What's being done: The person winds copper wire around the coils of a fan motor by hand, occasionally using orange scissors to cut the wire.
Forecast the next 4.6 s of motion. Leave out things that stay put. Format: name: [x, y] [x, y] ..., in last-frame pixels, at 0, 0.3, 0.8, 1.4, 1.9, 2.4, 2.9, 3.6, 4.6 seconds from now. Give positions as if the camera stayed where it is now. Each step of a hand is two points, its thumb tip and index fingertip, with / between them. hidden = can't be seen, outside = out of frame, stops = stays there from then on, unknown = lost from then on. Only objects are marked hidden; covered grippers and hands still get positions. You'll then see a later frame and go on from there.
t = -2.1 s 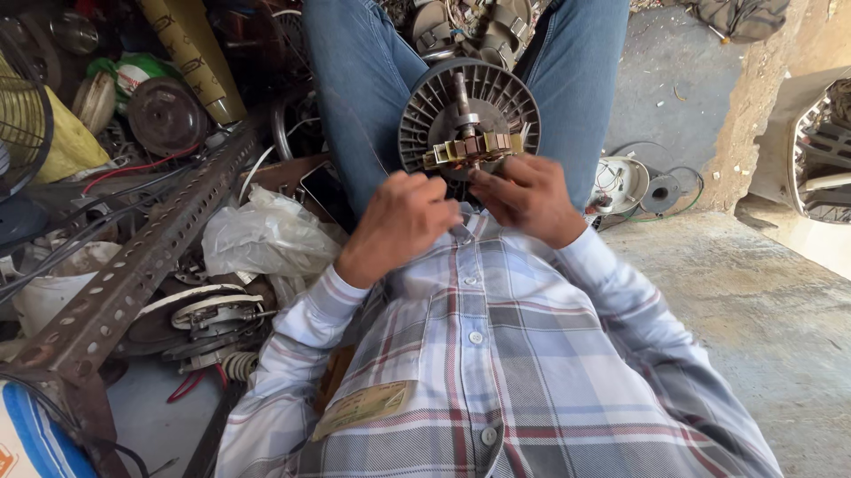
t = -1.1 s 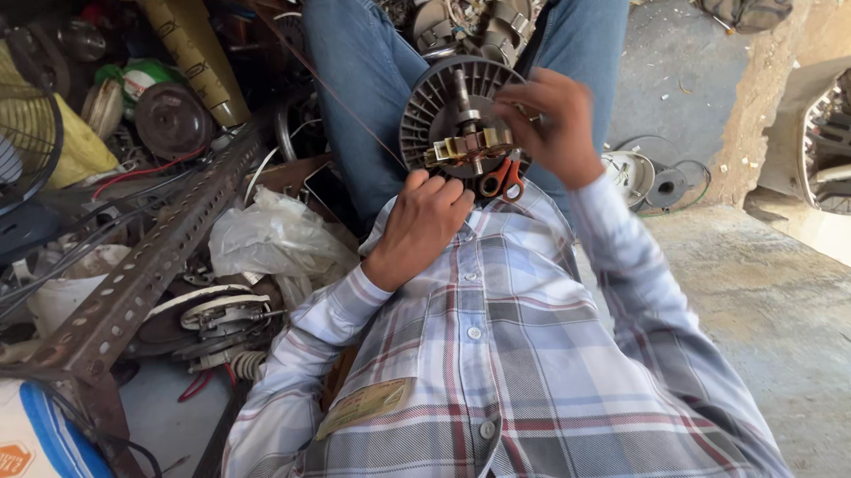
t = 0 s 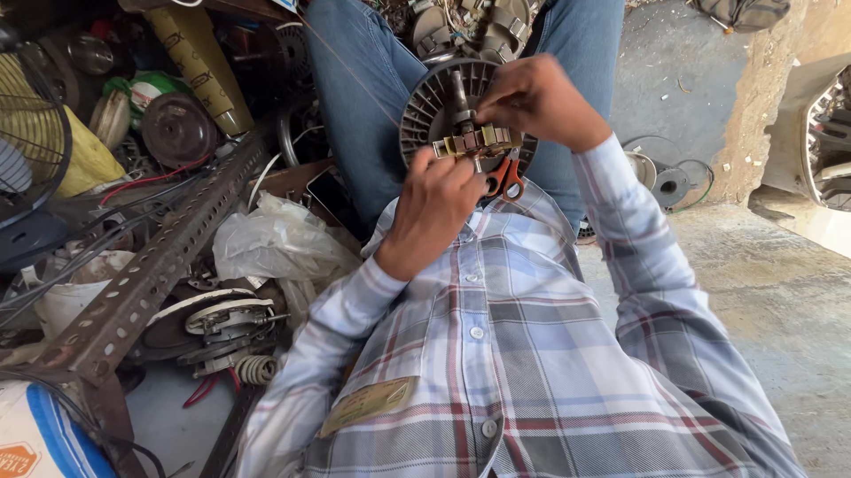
thin copper wire: [476, 133] [386, 152] [480, 147] [469, 141] [379, 121] [464, 166] [464, 94] [378, 143] [453, 111]
left hand: [482, 184]/[474, 191] [476, 190]/[473, 193] [495, 173]/[493, 165] [487, 187]/[491, 178] [494, 207]/[507, 199] [453, 176]/[447, 181] [464, 58]/[447, 63] [458, 204]/[446, 207] [456, 84]/[431, 85]
right hand: [486, 121]/[486, 112] [495, 173]/[496, 144] [478, 131]/[464, 111] [476, 129]/[464, 129] [479, 124]/[469, 127] [482, 182]/[472, 161] [483, 102]/[486, 97] [483, 186]/[472, 167] [490, 162]/[498, 157]

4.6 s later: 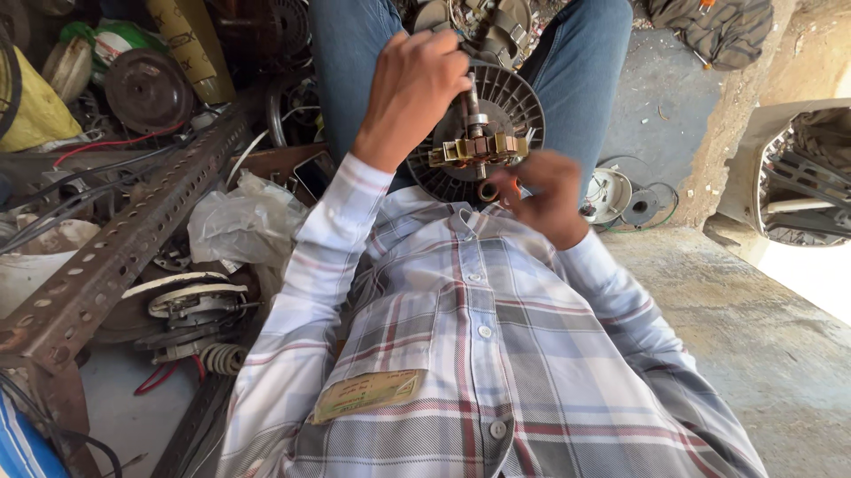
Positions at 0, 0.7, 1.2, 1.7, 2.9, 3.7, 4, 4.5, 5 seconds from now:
thin copper wire: [469, 112] [388, 121] [464, 118] [486, 124] [455, 105] [371, 121] [460, 125] [479, 128] [368, 121]
left hand: [475, 84]/[451, 82] [468, 208]/[459, 214] [463, 84]/[447, 95] [501, 156]/[486, 163] [465, 76]/[440, 68] [458, 195]/[453, 199] [459, 99]/[448, 103] [480, 158]/[474, 162] [456, 192]/[448, 196]
right hand: [498, 167]/[506, 163] [502, 133]/[517, 142] [486, 186]/[495, 171] [489, 125]/[487, 121] [510, 108]/[520, 121] [475, 188]/[471, 166] [477, 189]/[487, 172] [479, 122]/[478, 111] [467, 197]/[466, 182]

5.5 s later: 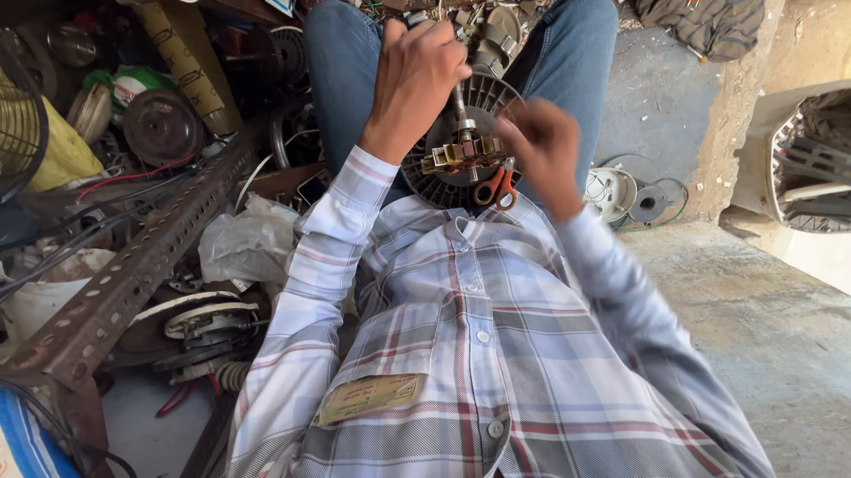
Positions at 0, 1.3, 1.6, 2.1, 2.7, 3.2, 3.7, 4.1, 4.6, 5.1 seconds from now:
thin copper wire: [460, 101] [375, 134] [457, 125] [481, 103] [459, 153] [451, 109] [479, 120] [366, 122] [452, 106] [485, 116]
left hand: [471, 67]/[453, 67] [463, 202]/[452, 209] [451, 92]/[438, 103] [496, 131]/[486, 134] [454, 138]/[437, 144] [459, 81]/[442, 79] [491, 142]/[479, 156] [466, 193]/[450, 198] [441, 59]/[440, 67] [485, 144]/[473, 159]
right hand: [495, 128]/[507, 128] [479, 189]/[474, 169] [478, 194]/[478, 170] [479, 111]/[482, 104] [481, 191]/[476, 164] [488, 177]/[499, 167] [484, 115]/[479, 107] [481, 185]/[476, 164] [481, 191]/[488, 181] [486, 121]/[480, 114]

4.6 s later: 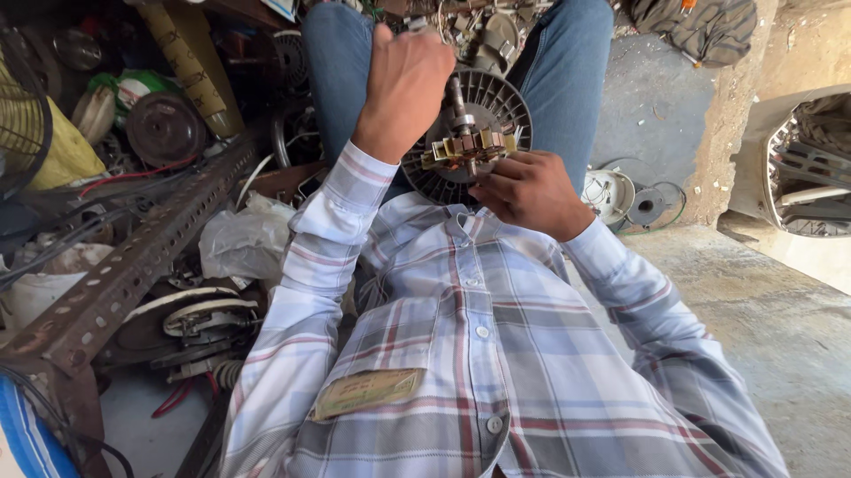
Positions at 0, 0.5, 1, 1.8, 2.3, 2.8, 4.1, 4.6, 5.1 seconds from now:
thin copper wire: [449, 106] [481, 115] [457, 163] [448, 126] [483, 100] [461, 181] [462, 156] [452, 130] [472, 89]
left hand: [437, 60]/[437, 68] [481, 143]/[469, 157] [448, 153]/[428, 163] [446, 94]/[423, 91] [490, 123]/[476, 130] [454, 187]/[434, 195] [455, 150]/[435, 158] [437, 126]/[434, 125] [477, 37]/[470, 45]
right hand: [478, 189]/[485, 179] [483, 121]/[477, 114] [477, 189]/[467, 166] [478, 186]/[475, 164] [477, 115]/[475, 112] [476, 186]/[471, 165] [481, 191]/[478, 158] [474, 194]/[470, 167] [465, 100]/[461, 96]

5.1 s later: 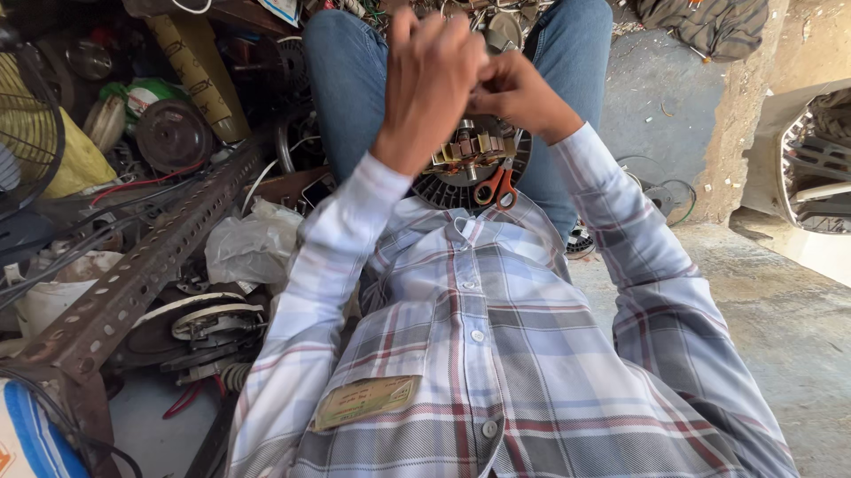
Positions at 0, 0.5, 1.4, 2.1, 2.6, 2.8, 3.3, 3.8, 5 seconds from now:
thin copper wire: [472, 96] [375, 137] [477, 101] [455, 153] [457, 114] [475, 101] [373, 142] [446, 126] [457, 150]
left hand: [475, 45]/[469, 52] [463, 218]/[457, 226] [477, 78]/[463, 88] [453, 134]/[439, 136] [463, 85]/[445, 82] [485, 72]/[468, 74] [465, 208]/[455, 213] [439, 98]/[427, 97] [458, 131]/[433, 133]
right hand: [467, 106]/[462, 102] [493, 177]/[482, 165] [472, 104]/[467, 100] [474, 198]/[471, 171] [487, 133]/[504, 131] [464, 116]/[466, 113] [486, 170]/[483, 165] [474, 205]/[470, 185] [474, 200]/[471, 173]

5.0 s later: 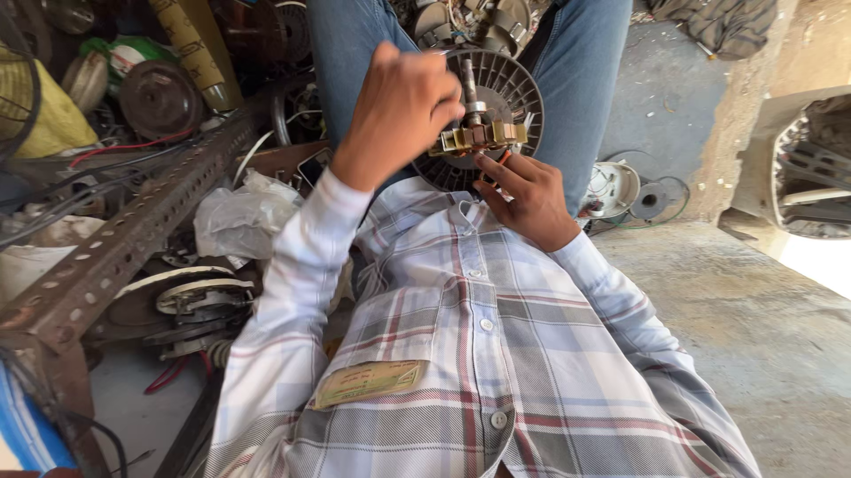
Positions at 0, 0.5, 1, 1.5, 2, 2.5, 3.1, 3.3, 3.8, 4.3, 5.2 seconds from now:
thin copper wire: [465, 130] [499, 69] [376, 97] [455, 118] [466, 72] [392, 80] [391, 106] [390, 106] [477, 121] [375, 114] [480, 80]
left hand: [469, 110]/[442, 110] [514, 18]/[500, 28] [471, 209]/[462, 217] [447, 86]/[430, 95] [463, 65]/[460, 51] [490, 157]/[490, 159] [474, 174]/[479, 172] [485, 168]/[486, 162] [489, 172]/[493, 160] [472, 180]/[471, 180] [485, 37]/[473, 44]
right hand: [478, 185]/[477, 156] [489, 86]/[484, 74] [514, 129]/[514, 116] [478, 178]/[480, 153] [467, 101]/[462, 90] [494, 108]/[490, 103] [484, 165]/[477, 144] [493, 116]/[494, 108] [487, 108]/[480, 97] [493, 101]/[483, 96] [494, 94]/[507, 91]

